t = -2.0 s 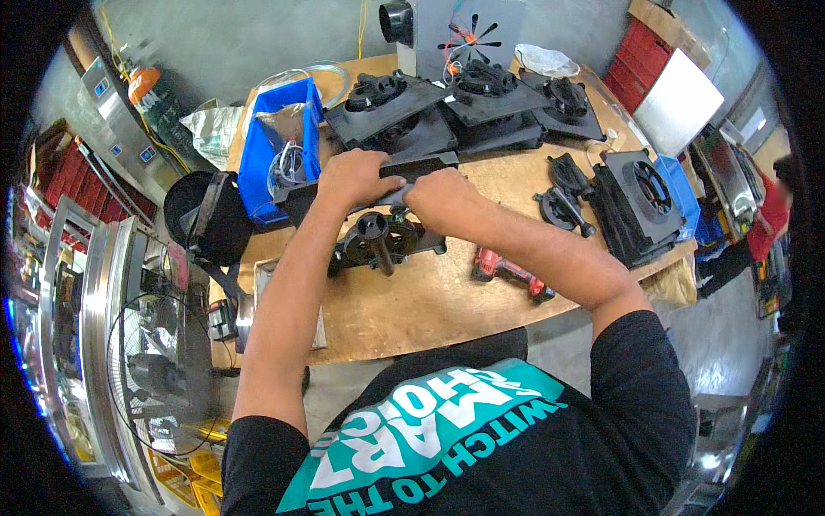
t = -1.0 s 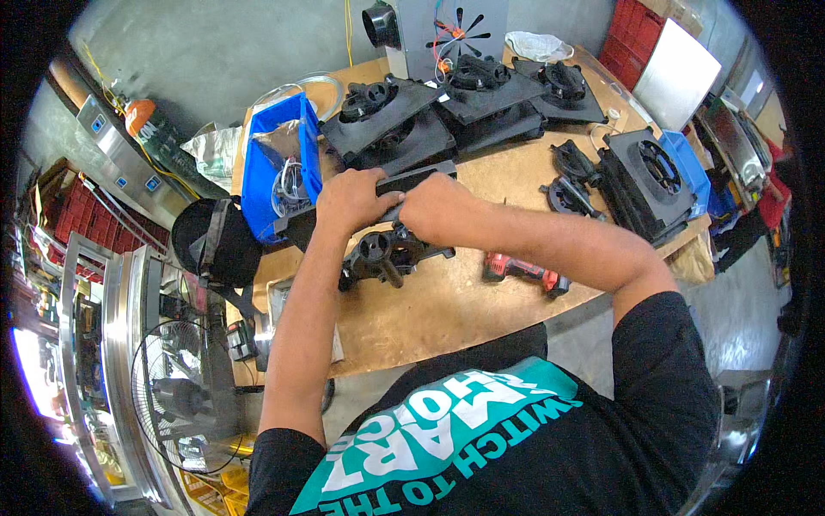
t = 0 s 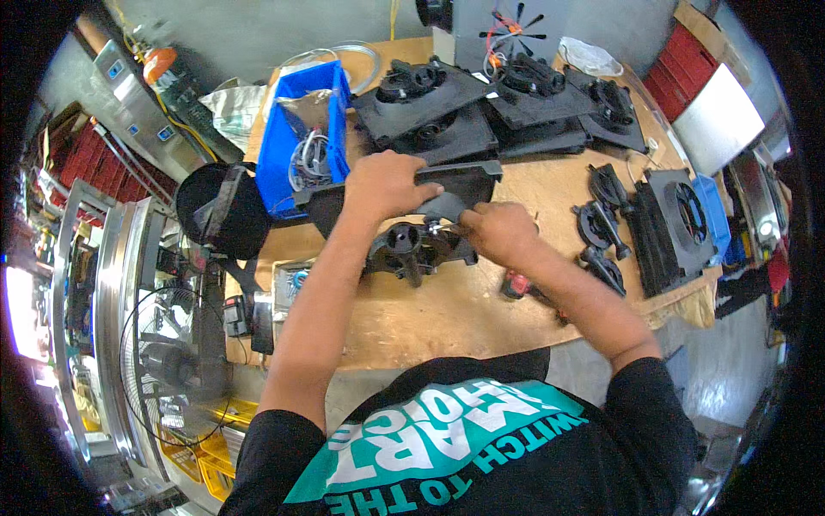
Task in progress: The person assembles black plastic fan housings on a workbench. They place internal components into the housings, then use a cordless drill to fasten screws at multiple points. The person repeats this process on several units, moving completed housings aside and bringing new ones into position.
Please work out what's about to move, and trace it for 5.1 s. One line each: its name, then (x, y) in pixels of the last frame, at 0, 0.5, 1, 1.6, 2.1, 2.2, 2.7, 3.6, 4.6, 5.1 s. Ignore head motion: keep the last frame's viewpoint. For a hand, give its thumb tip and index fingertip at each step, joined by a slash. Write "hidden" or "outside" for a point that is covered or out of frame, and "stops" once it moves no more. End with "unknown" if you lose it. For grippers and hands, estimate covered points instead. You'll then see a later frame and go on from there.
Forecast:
black square housing with bolted burner: (402, 219) (408, 221) (410, 219) (415, 217) (420, 216) (419, 216) (410, 230) (410, 218) (406, 218) (404, 214)
small silver wrench: (447, 226) (463, 217) (455, 221) (455, 216) hidden hidden hidden (455, 217) (445, 252) (439, 254)
left hand: (441, 191)/(418, 168) (442, 193)/(425, 178) (445, 198)/(426, 175) (441, 225)/(462, 151) (438, 222)/(464, 149) (437, 216)/(461, 151) (446, 195)/(459, 167) (426, 203)/(411, 164) (402, 179)/(373, 161) (405, 178)/(376, 159)
right hand: (466, 231)/(474, 229) (474, 220)/(485, 213) (463, 226)/(474, 225) (462, 222)/(475, 221) (469, 213)/(480, 203) (472, 214)/(481, 205) (466, 225)/(481, 221) (460, 224)/(473, 222) (464, 251)/(465, 250) (446, 257)/(457, 256)

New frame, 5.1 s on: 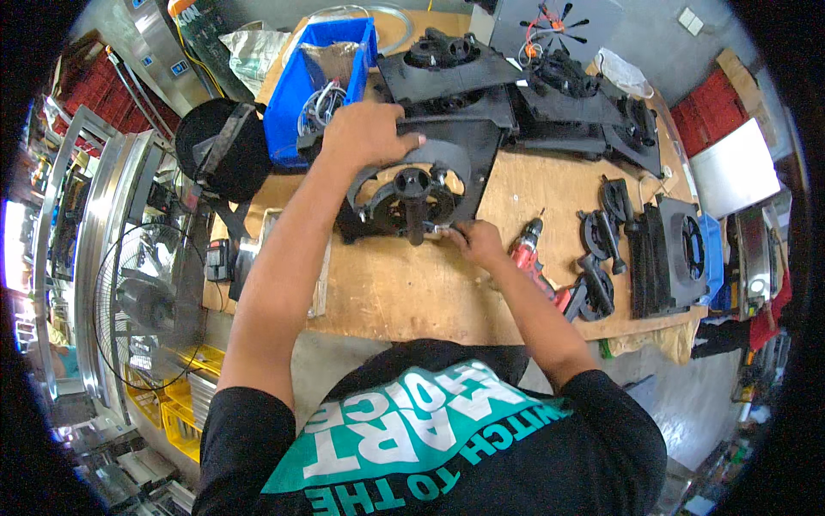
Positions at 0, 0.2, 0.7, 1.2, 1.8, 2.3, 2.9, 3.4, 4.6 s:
black square housing with bolted burner: (412, 181) (411, 182) (415, 183) (411, 186) (411, 182) (407, 182) (405, 195) (401, 224) (425, 228)
small silver wrench: (438, 230) (438, 228) (439, 231) (440, 233) (441, 229) (431, 232) (445, 250) (421, 275) (448, 276)
left hand: (422, 143)/(395, 119) (423, 142)/(396, 119) (424, 144)/(397, 118) (426, 149)/(398, 129) (422, 143)/(395, 121) (424, 142)/(393, 125) (395, 144)/(370, 137) (366, 209)/(363, 179) (415, 252)/(400, 188)
right hand: (445, 234)/(455, 235) (440, 236)/(447, 238) (460, 231)/(465, 227) (446, 235)/(463, 239) (444, 234)/(462, 236) (453, 235)/(462, 237) (443, 253)/(448, 263) (426, 271)/(416, 295) (454, 274)/(445, 293)

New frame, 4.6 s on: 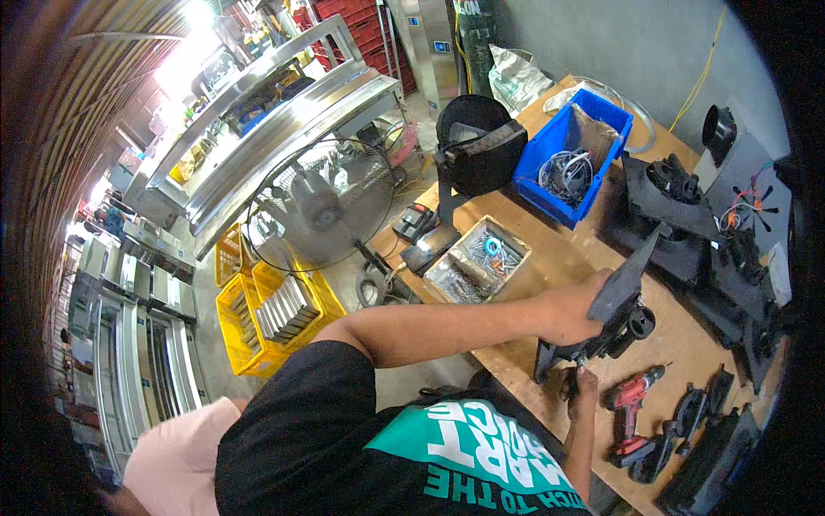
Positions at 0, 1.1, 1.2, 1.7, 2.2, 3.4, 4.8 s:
black square housing with bolted burner: (608, 313) (607, 320) (606, 318) (602, 313) (605, 319) (599, 311) (783, 325)
small silver wrench: (579, 365) (572, 361) (570, 360) (571, 360) (574, 363) (564, 363) (590, 405)
left hand: (592, 326)/(610, 273) (585, 316)/(611, 273) (584, 313)/(610, 271) (572, 301)/(604, 260) (577, 323)/(592, 286) (563, 321)/(561, 317) (669, 414)/(697, 391)
right hand: (585, 367)/(565, 377) (563, 357)/(550, 371) (561, 354)/(545, 369) (561, 356)/(532, 370) (566, 362)/(552, 366) (553, 365)/(537, 364) unknown

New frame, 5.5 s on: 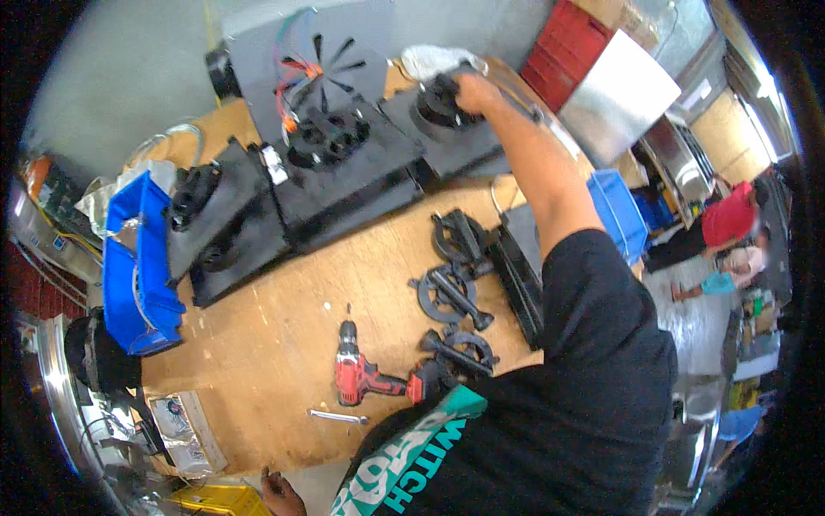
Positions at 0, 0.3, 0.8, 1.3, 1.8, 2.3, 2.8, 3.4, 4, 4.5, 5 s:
black ring burner with tube: (447, 294) (447, 294) (441, 291) (380, 365) (260, 390) (241, 385) (250, 393) stops
black square housing plate with prongs: (528, 245) (528, 245) (528, 245) (528, 245) (528, 245) (571, 244) (586, 215) (344, 404) (230, 424) (228, 386) (250, 384)
left hand: (280, 479)/(266, 469) (271, 440)/(259, 426) (317, 405)/(308, 385) (355, 385)/(335, 350) (236, 381)/(232, 381) (221, 375)/(214, 373) (221, 422)/(192, 416) (271, 515)/outside (155, 419)/(136, 391) (179, 397)/(172, 391) (209, 423)/(207, 412)
right hand: (461, 95)/(454, 86) (458, 103)/(455, 94) (461, 312)/(458, 286) (398, 344)/(375, 346) (507, 274)/(521, 245) (524, 281)/(550, 240) (581, 242)/(592, 208) (436, 467)/(410, 368) (490, 361)/(461, 315) (287, 367)/(306, 334) (274, 365)/(271, 329)

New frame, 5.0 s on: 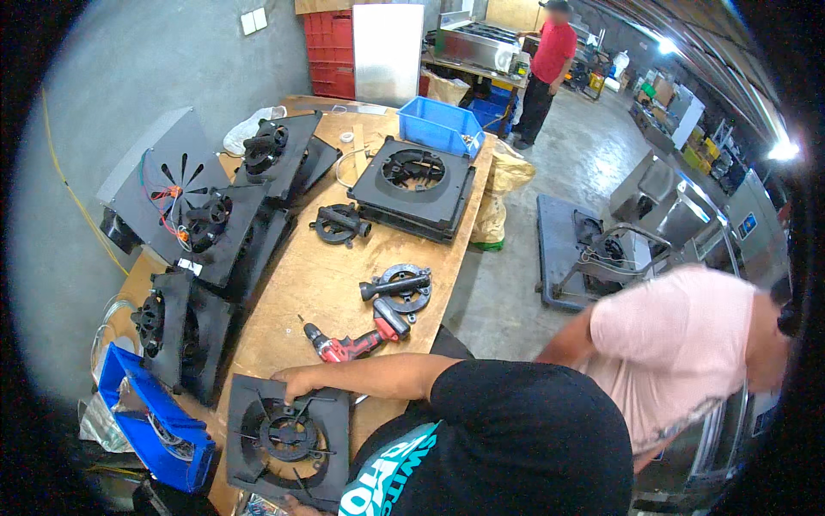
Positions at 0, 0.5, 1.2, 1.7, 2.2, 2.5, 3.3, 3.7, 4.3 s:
left hand: (286, 492)/(282, 490) (287, 467)/(277, 462) (288, 463)/(285, 461) (272, 456)/(275, 445) (255, 453)/(265, 442) (253, 451)/(263, 441) (248, 451)/(257, 441) (243, 451)/(249, 439) (248, 452)/(255, 443)
right hand: (292, 406)/(272, 386) (310, 384)/(292, 377) (302, 379)/(290, 377) (302, 375)/(288, 373) (306, 381)/(293, 378) (305, 380)/(291, 375) (306, 383)/(295, 381) (315, 391)/(307, 391) (313, 390)/(306, 389)

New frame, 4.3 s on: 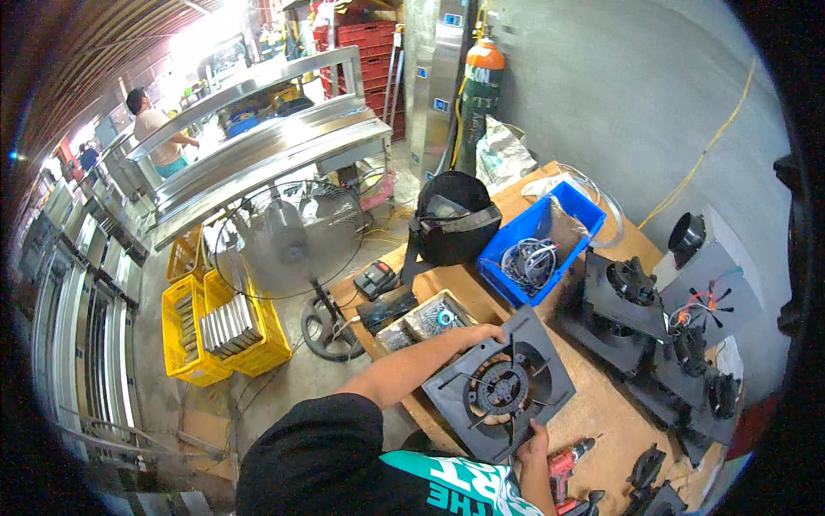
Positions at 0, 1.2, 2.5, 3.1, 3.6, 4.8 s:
black square housing plate with prongs: (500, 384) (506, 394) (510, 389) (510, 389) (510, 389) (517, 388)
small silver bolt: hidden hidden hidden (436, 314) (500, 390) (482, 384)
left hand: (501, 341)/(503, 347) (490, 334)/(505, 347) (427, 313)/(428, 304) (440, 319)/(439, 308) (498, 380)/(497, 372) (502, 367)/(498, 340)
right hand: (530, 421)/(530, 412) (524, 420)/(533, 412) (565, 474)/(570, 468) (496, 402)/(501, 388) (499, 395)/(504, 390) (486, 395)/(496, 384)

